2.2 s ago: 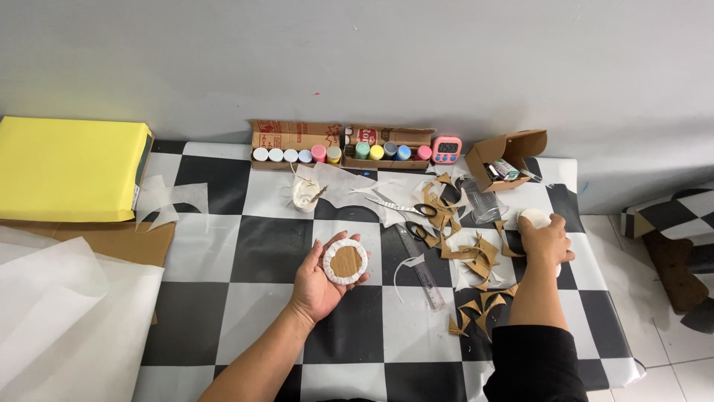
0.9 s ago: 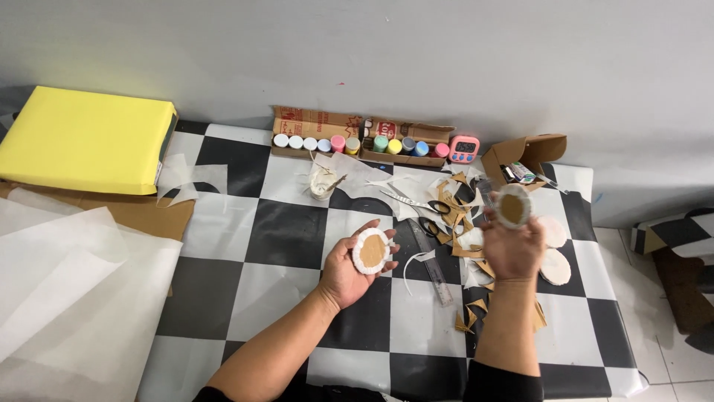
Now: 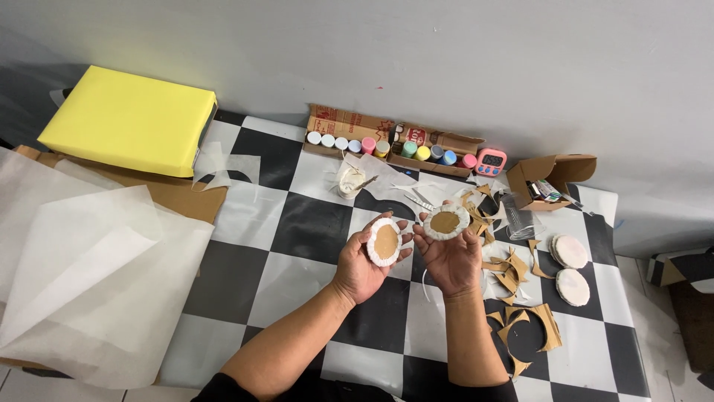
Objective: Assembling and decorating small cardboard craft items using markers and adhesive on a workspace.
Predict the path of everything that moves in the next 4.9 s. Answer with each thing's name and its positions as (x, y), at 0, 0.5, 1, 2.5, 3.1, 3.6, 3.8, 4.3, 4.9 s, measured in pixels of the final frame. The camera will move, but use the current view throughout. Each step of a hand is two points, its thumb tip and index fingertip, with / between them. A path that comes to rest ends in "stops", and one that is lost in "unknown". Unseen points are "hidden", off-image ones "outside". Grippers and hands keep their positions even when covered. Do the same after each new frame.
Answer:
paper-wrapped cardboard disc: (445, 222) (414, 239) (399, 241) (387, 237) (391, 244) (392, 247) (393, 247) (396, 244) (385, 245)
left hand: (371, 231)/(389, 211) (379, 238)/(394, 215) (379, 236)/(388, 212) (384, 238)/(388, 226) (386, 245)/(396, 236) (383, 244)/(392, 240) (384, 247)/(392, 245) (387, 240)/(393, 232) (373, 249)/(374, 221)
right hand: (467, 233)/(439, 208) (420, 250)/(415, 216) (405, 252)/(399, 217) (376, 261)/(392, 217) (404, 247)/(408, 240) (411, 251)/(408, 241) (412, 250)/(412, 240) (403, 249)/(406, 242) (401, 249)/(402, 240)

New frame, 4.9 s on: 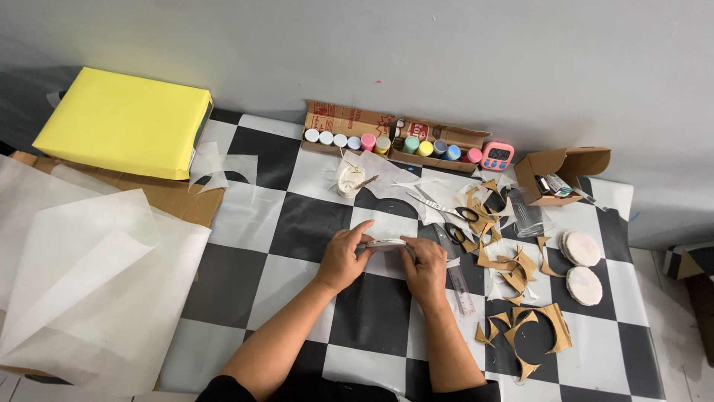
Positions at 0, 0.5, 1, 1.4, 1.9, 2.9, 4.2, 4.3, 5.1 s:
paper-wrapped cardboard disc: (385, 242) (392, 241) (404, 241) (582, 268) (592, 287) stops
paper-wrapped cardboard disc: (385, 245) (392, 244) (404, 241) (582, 268) (592, 287) stops
left hand: (373, 249)/(373, 221) (380, 248)/(384, 229) (388, 248)/(381, 219) (382, 247)/(382, 227) (380, 243)/(382, 226) (379, 246)/(380, 230) (364, 242)/(365, 257) (366, 244)/(364, 258) (357, 233)/(365, 250)
right hand: (402, 248)/(403, 239) (408, 248)/(406, 240) (422, 249)/(423, 239) (591, 287)/(602, 281) (604, 305)/(614, 303) (562, 278)/(624, 285) (384, 250)/(385, 261) (387, 249)/(389, 262) (411, 233)/(418, 224)

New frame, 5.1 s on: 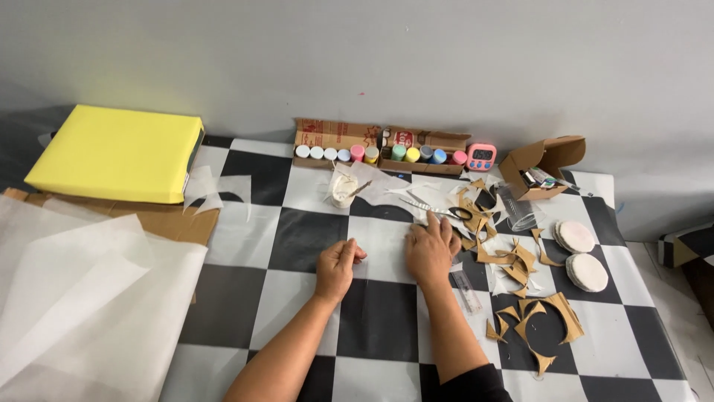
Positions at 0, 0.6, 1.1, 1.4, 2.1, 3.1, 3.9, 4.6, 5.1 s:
white paper offcut: (393, 192) (452, 200) (374, 236) (361, 234) (407, 238) (443, 196) stops
large white paper sheet: (95, 301) (95, 301) (95, 301) (95, 301) (95, 301) (95, 301) (95, 301) (58, 287) (52, 299)
left hand: (354, 239)/(363, 256) (353, 237)/(359, 239) (329, 221)/(370, 235) (344, 235)/(346, 222) (361, 256)/(362, 238) (355, 249)/(352, 258) (289, 297)/(266, 267) (67, 330)/(70, 314) (115, 352)/(72, 290)
right hand: (407, 237)/(413, 229) (465, 220)/(471, 210) (397, 253)/(391, 247) (391, 254)/(394, 261) (426, 239)/(426, 237) (363, 264)/(374, 268) (330, 283)/(327, 277) (176, 294)/(201, 265) (168, 300)/(161, 299)

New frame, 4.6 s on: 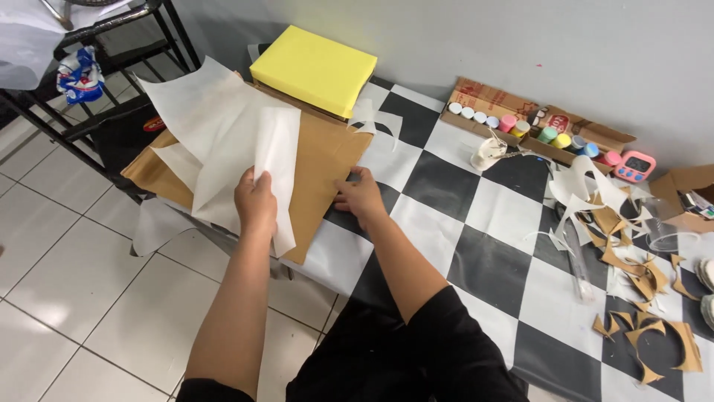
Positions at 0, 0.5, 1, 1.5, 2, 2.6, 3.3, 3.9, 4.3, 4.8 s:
white paper offcut: (585, 190) (585, 190) (585, 190) (585, 190) (585, 190) (585, 190) (585, 190) (585, 190) (593, 188) (605, 191)
large white paper sheet: (236, 156) (237, 160) (235, 155) (254, 177) stops
large brown cardboard sheet: (321, 162) (333, 130) stops
small cardboard rectangle: hidden hidden (346, 170) (377, 187) (485, 226) (501, 233) (503, 215) (493, 202) stops
clear plastic cup: (663, 228) (663, 228) (663, 228) (663, 228) (663, 228) (663, 228) (653, 224) (499, 195) stops
left hand: (267, 173)/(266, 165) (303, 195)/(294, 138) (299, 191)/(295, 146) (395, 206)/(370, 180) (472, 256)/(485, 189) (477, 185)/(481, 182) (501, 236)/(510, 216) (512, 209)/(503, 171) stops
right hand: (334, 181)/(350, 170) (331, 181)/(330, 176) (335, 218)/(345, 195) (449, 232)/(453, 230) (499, 215)/(505, 207) (623, 230)/(630, 231) (655, 238)/(665, 237) (508, 218)/(508, 213) (571, 220)/(590, 216) (671, 240)/(669, 234)

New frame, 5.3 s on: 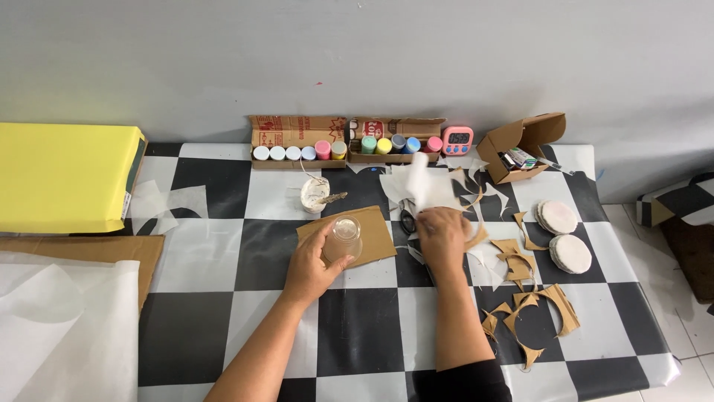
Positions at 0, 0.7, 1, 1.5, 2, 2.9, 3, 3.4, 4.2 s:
white paper offcut: (418, 188) (450, 186) (447, 188) (447, 188) (447, 188) (447, 188) (447, 188) (447, 188) (459, 190)
large white paper sheet: (65, 329) (65, 329) (65, 329) (65, 329) (65, 329) outside outside (64, 337) (64, 337)
large brown cardboard sheet: (117, 248) (117, 248) (117, 248) (117, 248) (117, 248) (56, 254) (89, 254) (132, 253) (132, 253)
left hand: (351, 258)/(335, 222) (354, 263)/(339, 219) (355, 268)/(336, 220) (291, 232)/(290, 225) (246, 254)/(229, 264) (80, 314)/(85, 273) (117, 310)/(130, 270) (288, 288)/(276, 253) (326, 278)/(306, 243)
right hand: (418, 223)/(418, 219) (487, 213)/(502, 208) (468, 211)/(485, 202) (479, 209)/(470, 218) (423, 230)/(429, 238) (433, 231)/(431, 241) (438, 229)/(432, 242) (456, 245)/(461, 246) (460, 222)/(461, 217)

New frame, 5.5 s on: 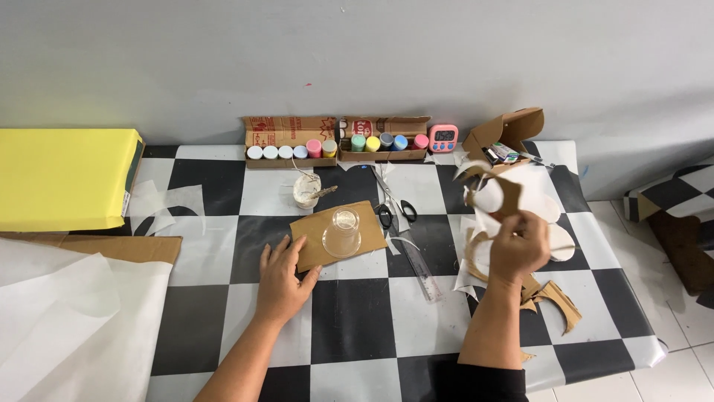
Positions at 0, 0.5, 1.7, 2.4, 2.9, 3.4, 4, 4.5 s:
white paper offcut: (522, 195) (489, 190) stops
small cardboard rectangle: (338, 236) (335, 236) (337, 234) (339, 233) (339, 233) (339, 233) (326, 243) (321, 243)
clear plastic cup: (343, 233) (343, 233) (343, 233) (343, 233) (343, 233) (354, 222) (350, 233) (344, 230)
gray pen: (535, 160) (535, 160) (546, 159) (412, 230) (393, 251) (424, 233) (406, 239) (405, 239)
curved cardboard offcut: (502, 194) (430, 190) stops
left hand: (320, 266)/(305, 235) (318, 269)/(305, 240) (319, 265)/(308, 240) (374, 274)/(360, 249) (359, 262)/(349, 255) (355, 242)/(342, 203) (355, 257)/(337, 222) (350, 239)/(349, 209)
right hand: (521, 218)/(516, 214) (466, 248)/(487, 223) (562, 163)/(572, 156) (439, 213)/(453, 198) (381, 248)/(373, 253) (464, 225)/(423, 223) (391, 234)/(392, 219) (388, 227)/(387, 219)

